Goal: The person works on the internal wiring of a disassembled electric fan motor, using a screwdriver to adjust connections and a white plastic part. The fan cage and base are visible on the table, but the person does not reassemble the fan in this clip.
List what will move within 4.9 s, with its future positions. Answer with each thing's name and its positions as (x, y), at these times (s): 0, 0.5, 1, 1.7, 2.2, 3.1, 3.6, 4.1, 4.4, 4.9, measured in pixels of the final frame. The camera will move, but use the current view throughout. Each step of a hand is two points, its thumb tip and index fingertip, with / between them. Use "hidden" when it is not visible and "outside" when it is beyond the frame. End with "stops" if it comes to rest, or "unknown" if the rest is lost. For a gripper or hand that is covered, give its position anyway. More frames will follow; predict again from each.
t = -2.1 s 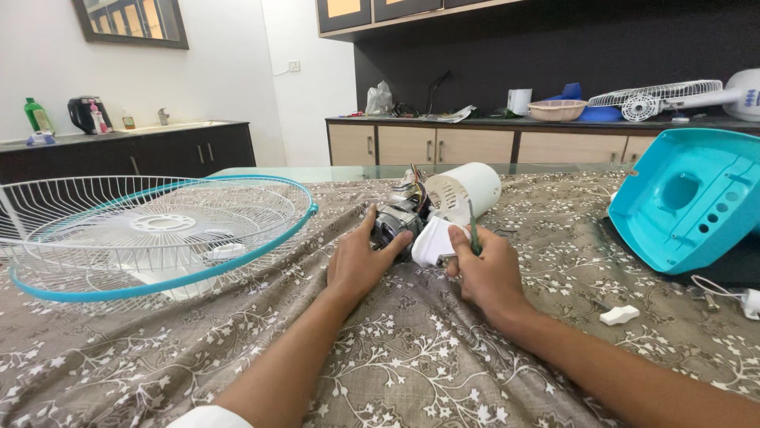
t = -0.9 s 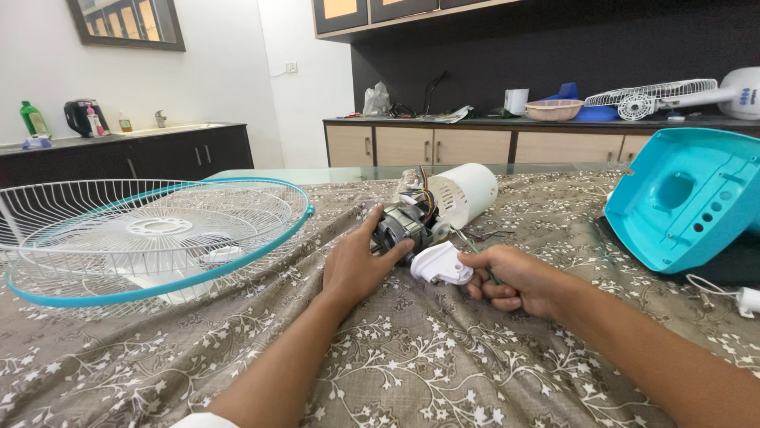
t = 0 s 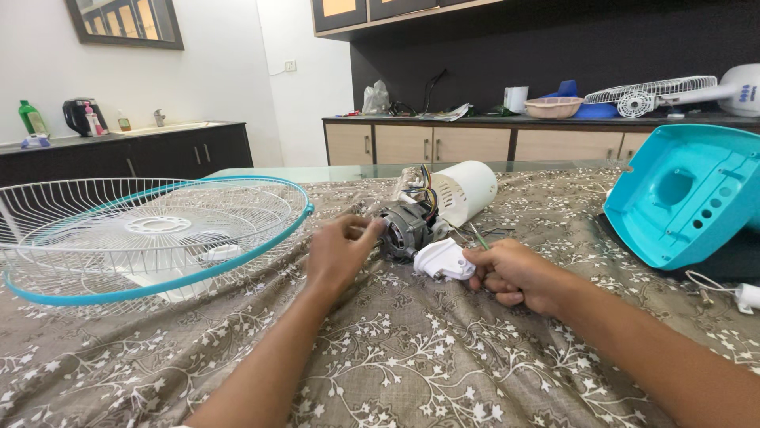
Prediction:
white plastic fan neck joint: (443, 260) (441, 261) (441, 257) (443, 256) (440, 257) (441, 253) (443, 235) (438, 228) (438, 229) (443, 237)
green-handled screwdriver: (479, 239) (469, 238) (476, 238) (488, 236) (483, 238) (454, 271) (452, 270) (459, 263) (468, 249) (468, 247)
metal fan motor with wires: (403, 226) (403, 226) (403, 226) (403, 226) (403, 226) (403, 226) (393, 220) stops
left hand: (381, 225)/(369, 229) (370, 230)/(364, 226) (378, 235)/(367, 235) (429, 266)/(412, 266) (437, 285)/(419, 253) (423, 270)/(420, 252) (424, 256)/(415, 240) (424, 248)/(409, 234) (421, 244)/(416, 226) (425, 247)/(417, 241)
right hand: (470, 250)/(476, 272) (465, 254)/(462, 259) (465, 249)/(462, 261) (461, 252)/(461, 260) (454, 267)/(459, 251) (453, 281)/(451, 275) (448, 282)/(455, 257) (445, 280)/(448, 248) (443, 273)/(442, 249) (448, 269)/(451, 253)

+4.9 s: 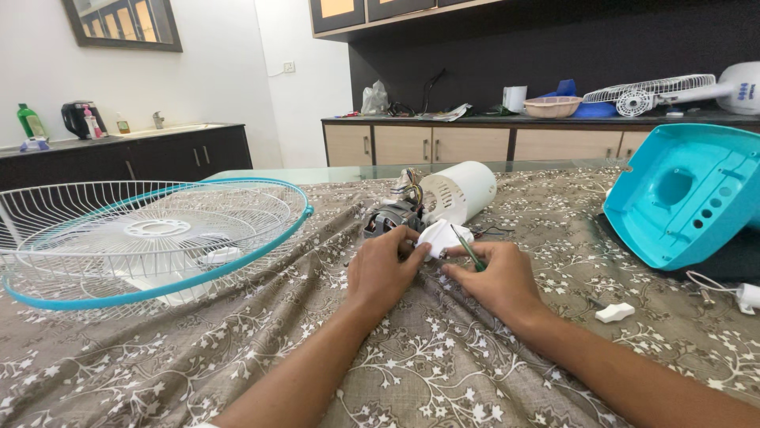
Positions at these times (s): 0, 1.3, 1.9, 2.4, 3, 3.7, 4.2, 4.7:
white plastic fan neck joint: (443, 238) (430, 226) stops
left hand: (426, 248)/(417, 242) (411, 232)/(403, 235) stops
right hand: (448, 270)/(452, 254) (457, 256)/(463, 254) (458, 254)/(465, 250) (459, 259)/(468, 255) (462, 259)/(470, 255) (457, 261)/(462, 256) stops

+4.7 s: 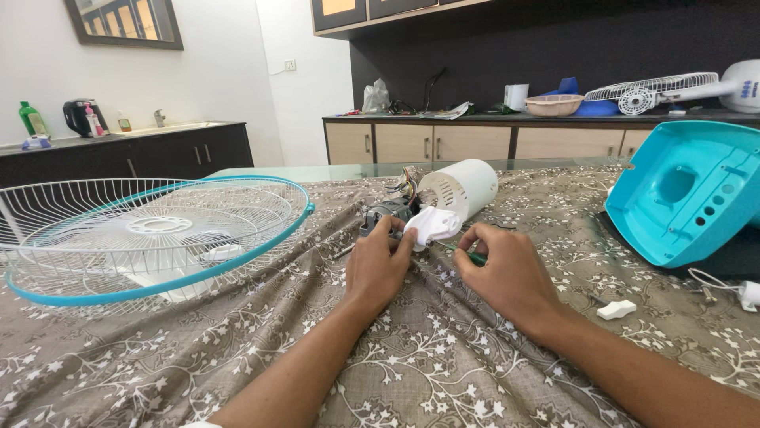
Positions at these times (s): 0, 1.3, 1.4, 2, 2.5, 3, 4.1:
green-handled screwdriver: (465, 253) (465, 238) stops
left hand: (414, 232)/(403, 232) (428, 246)/(407, 229) (429, 244)/(409, 229) (428, 257)/(414, 236) (424, 246)/(414, 230) (424, 247)/(413, 232) (418, 239)/(406, 225)
right hand: (461, 254)/(465, 251) (446, 249)/(439, 245) (443, 248)/(436, 241) (440, 250)/(436, 249) (441, 250)/(439, 252) (440, 248)/(438, 251) (439, 243)/(448, 261)

